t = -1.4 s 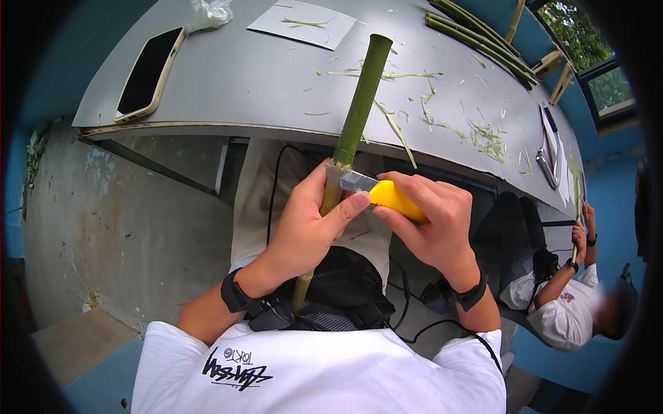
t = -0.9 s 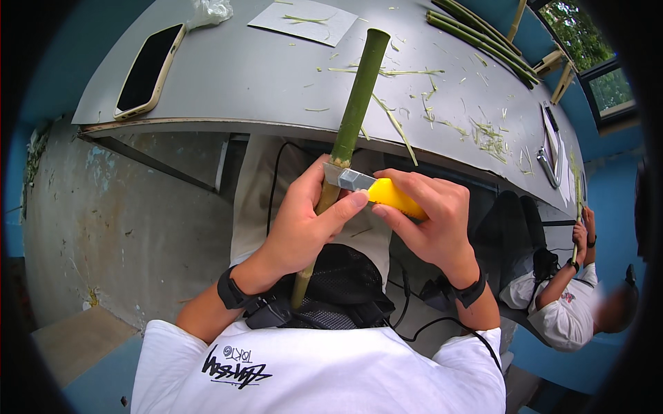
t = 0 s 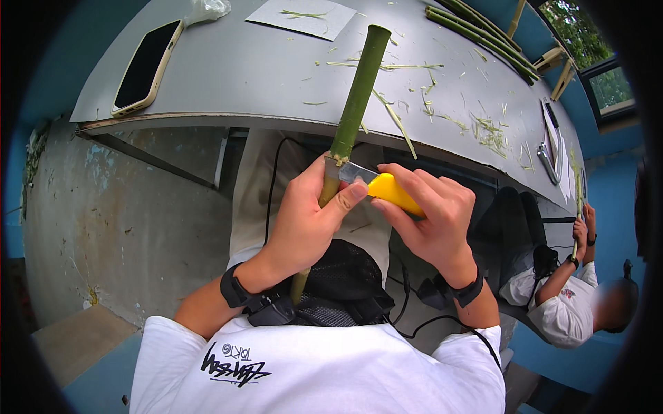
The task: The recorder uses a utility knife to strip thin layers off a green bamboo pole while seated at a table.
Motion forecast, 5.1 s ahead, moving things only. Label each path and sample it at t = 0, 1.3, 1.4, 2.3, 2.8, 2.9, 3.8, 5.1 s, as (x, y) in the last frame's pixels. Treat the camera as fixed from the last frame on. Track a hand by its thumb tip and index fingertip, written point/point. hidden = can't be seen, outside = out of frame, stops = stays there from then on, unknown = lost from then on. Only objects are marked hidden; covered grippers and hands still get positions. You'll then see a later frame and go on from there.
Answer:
left hand: (364, 182)/(355, 185) (342, 186)/(355, 167) (347, 189)/(356, 168) (356, 183)/(353, 171) (359, 185)/(353, 178) (360, 184)/(352, 180) (357, 188)/(350, 184) (359, 170)/(343, 194)

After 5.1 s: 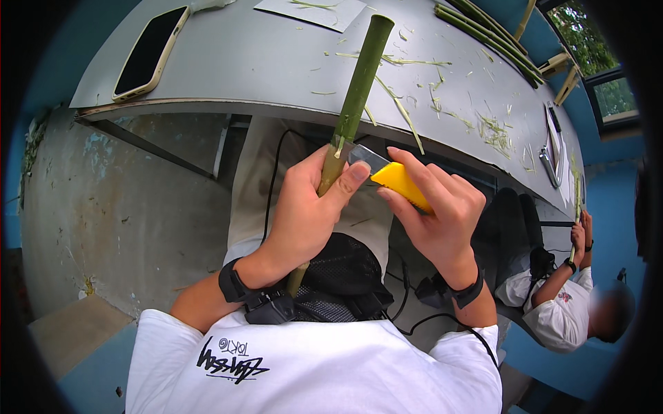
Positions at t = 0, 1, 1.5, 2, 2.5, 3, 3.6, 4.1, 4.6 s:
yellow utility knife: (388, 176) (390, 184) (395, 182) (389, 179) (384, 201) (373, 216) (373, 214) (375, 209) (379, 199)
left hand: (366, 162)/(348, 186) (350, 186)/(359, 156) (349, 179)/(353, 150) (349, 182)/(354, 147) (341, 211)/(357, 180) (342, 218)/(353, 182) (351, 211)/(341, 192) (352, 201)/(345, 196) (354, 191)/(347, 190)
right hand: (387, 191)/(397, 149) (386, 198)/(392, 162) (388, 198)/(393, 162) (386, 193)/(389, 158) (383, 212)/(386, 179) (369, 230)/(373, 194) (369, 232)/(373, 189) (372, 224)/(377, 183) (374, 215)/(383, 175)

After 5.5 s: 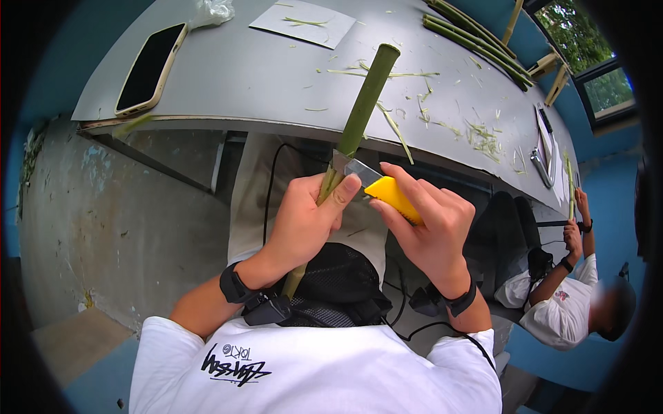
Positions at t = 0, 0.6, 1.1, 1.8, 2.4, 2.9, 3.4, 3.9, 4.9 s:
green bamboo pole: (336, 172) (342, 178) (343, 177) (341, 175) (342, 172) (354, 177) (342, 172) (340, 174) (346, 173)
yellow utility knife: (381, 189) (375, 215) (372, 218) (379, 210) (381, 208) (385, 204) (378, 210) (377, 206) (386, 203)
left hand: (358, 179)/(339, 210) (348, 219)/(347, 201) (349, 213)/(348, 201) (358, 206)/(350, 196) (354, 207)/(353, 181) (369, 221)/(355, 191) (369, 217)/(350, 186) (366, 210)/(346, 192) (351, 189)/(360, 178)
right hand: (374, 205)/(386, 168) (369, 229)/(375, 194) (368, 233)/(372, 196) (372, 224)/(380, 189) (374, 225)/(384, 195) (374, 219)/(387, 190) (376, 223)/(378, 192) (379, 221)/(376, 179) (385, 220)/(387, 184)

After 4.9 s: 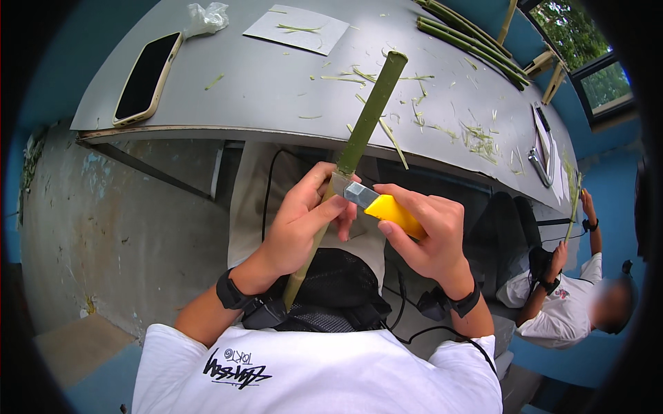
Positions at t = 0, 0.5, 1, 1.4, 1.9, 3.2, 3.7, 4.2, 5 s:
left hand: (346, 195)/(355, 183) (367, 214)/(360, 194) (377, 222)/(359, 192) (363, 208)/(356, 193) (362, 205)/(357, 194) (363, 197)/(352, 199) (363, 192)/(358, 195) (366, 203)/(359, 201) (363, 206)/(358, 197)
right hand: (381, 224)/(382, 189) (380, 222)/(380, 189) (386, 229)/(383, 193) (382, 227)/(386, 195) (383, 227)/(384, 195) (380, 218)/(390, 183) (381, 213)/(390, 178) (388, 217)/(395, 185) (386, 222)/(394, 195)

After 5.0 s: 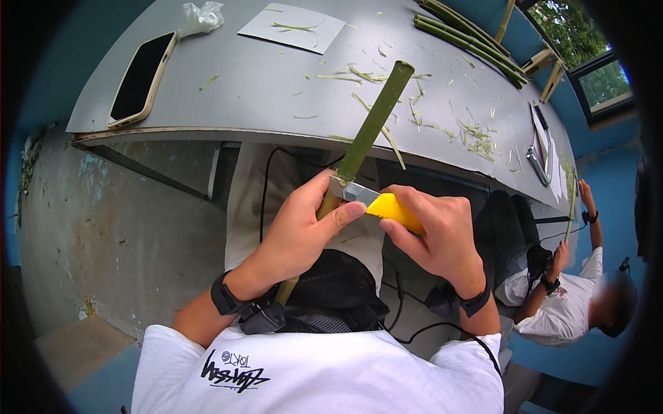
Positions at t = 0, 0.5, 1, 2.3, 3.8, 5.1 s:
green bamboo pole: (341, 182) (343, 182) (343, 182) (355, 197) (348, 179) (341, 175)
yellow utility knife: (382, 206) (383, 207) (386, 205) (405, 214) (389, 204) (397, 186)
left hand: (361, 207)/(355, 197) (363, 203)/(348, 200) (366, 203)/(349, 200) (357, 220)/(351, 233) (370, 197)/(357, 195) (359, 196)/(345, 202)
right hand: (383, 223)/(392, 195) (380, 222)/(391, 190) (385, 217)/(393, 184) (398, 228)/(416, 201) (383, 222)/(402, 200) (389, 201)/(406, 176)

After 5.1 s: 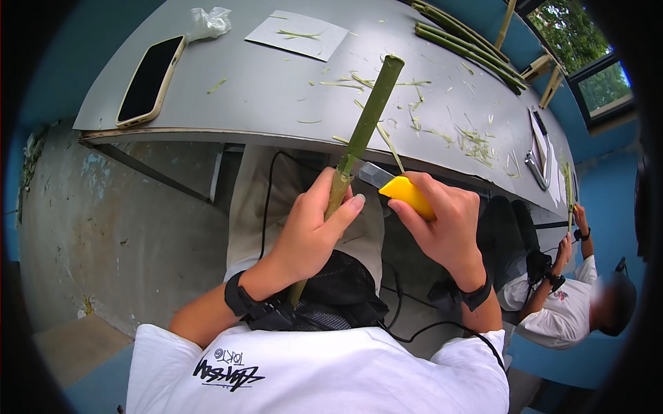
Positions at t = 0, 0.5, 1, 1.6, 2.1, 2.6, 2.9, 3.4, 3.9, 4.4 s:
green bamboo pole: (342, 178) (332, 182) (357, 186) (349, 186) (350, 187) (342, 184) (341, 182) (334, 179) stops
yellow utility knife: (396, 189) (494, 139) (380, 189) (437, 188) (577, 172) (552, 188) (416, 199) (376, 202) (376, 202) (375, 192)
long thin bamboo strip: hidden hidden hidden (392, 146) (527, 107) hidden hidden hidden hidden hidden
left hand: (359, 199)/(346, 205) (347, 202)/(340, 206) (357, 212)/(363, 197) (351, 213)/(354, 198) (355, 208)/(355, 202) (344, 197)/(356, 191) (339, 198)/(355, 195) (329, 197)/(347, 195) (361, 200)/(352, 194) (352, 182)/(347, 198)
right hand: (388, 203)/(405, 179) (484, 146)/(490, 143) (361, 209)/(385, 172) (417, 178)/(436, 166) (558, 146)/(556, 151) (529, 177)/(533, 171) (407, 218)/(424, 189) (376, 218)/(384, 191) (372, 215)/(379, 183) (368, 205)/(381, 175)

